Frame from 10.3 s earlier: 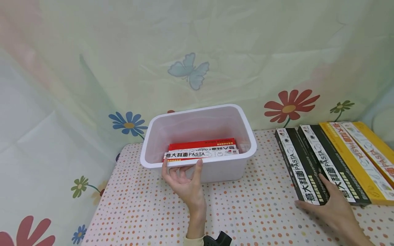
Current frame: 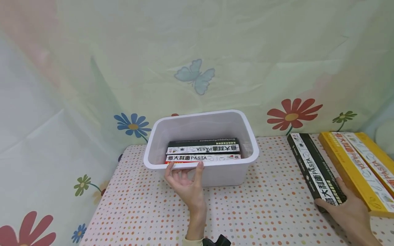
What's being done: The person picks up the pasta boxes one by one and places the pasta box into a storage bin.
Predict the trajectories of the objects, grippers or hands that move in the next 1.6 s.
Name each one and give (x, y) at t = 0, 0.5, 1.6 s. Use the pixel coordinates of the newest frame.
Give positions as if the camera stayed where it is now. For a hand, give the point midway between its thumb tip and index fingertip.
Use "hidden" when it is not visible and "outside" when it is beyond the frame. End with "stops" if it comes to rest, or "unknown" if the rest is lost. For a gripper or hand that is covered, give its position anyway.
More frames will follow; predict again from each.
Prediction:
black pasta box: (315, 169) (305, 153) (210, 139)
right hand: (340, 191) (328, 171) (242, 140)

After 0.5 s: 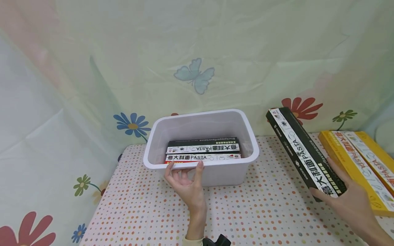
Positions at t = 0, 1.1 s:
black pasta box: (305, 152) (210, 138)
right hand: (328, 170) (242, 139)

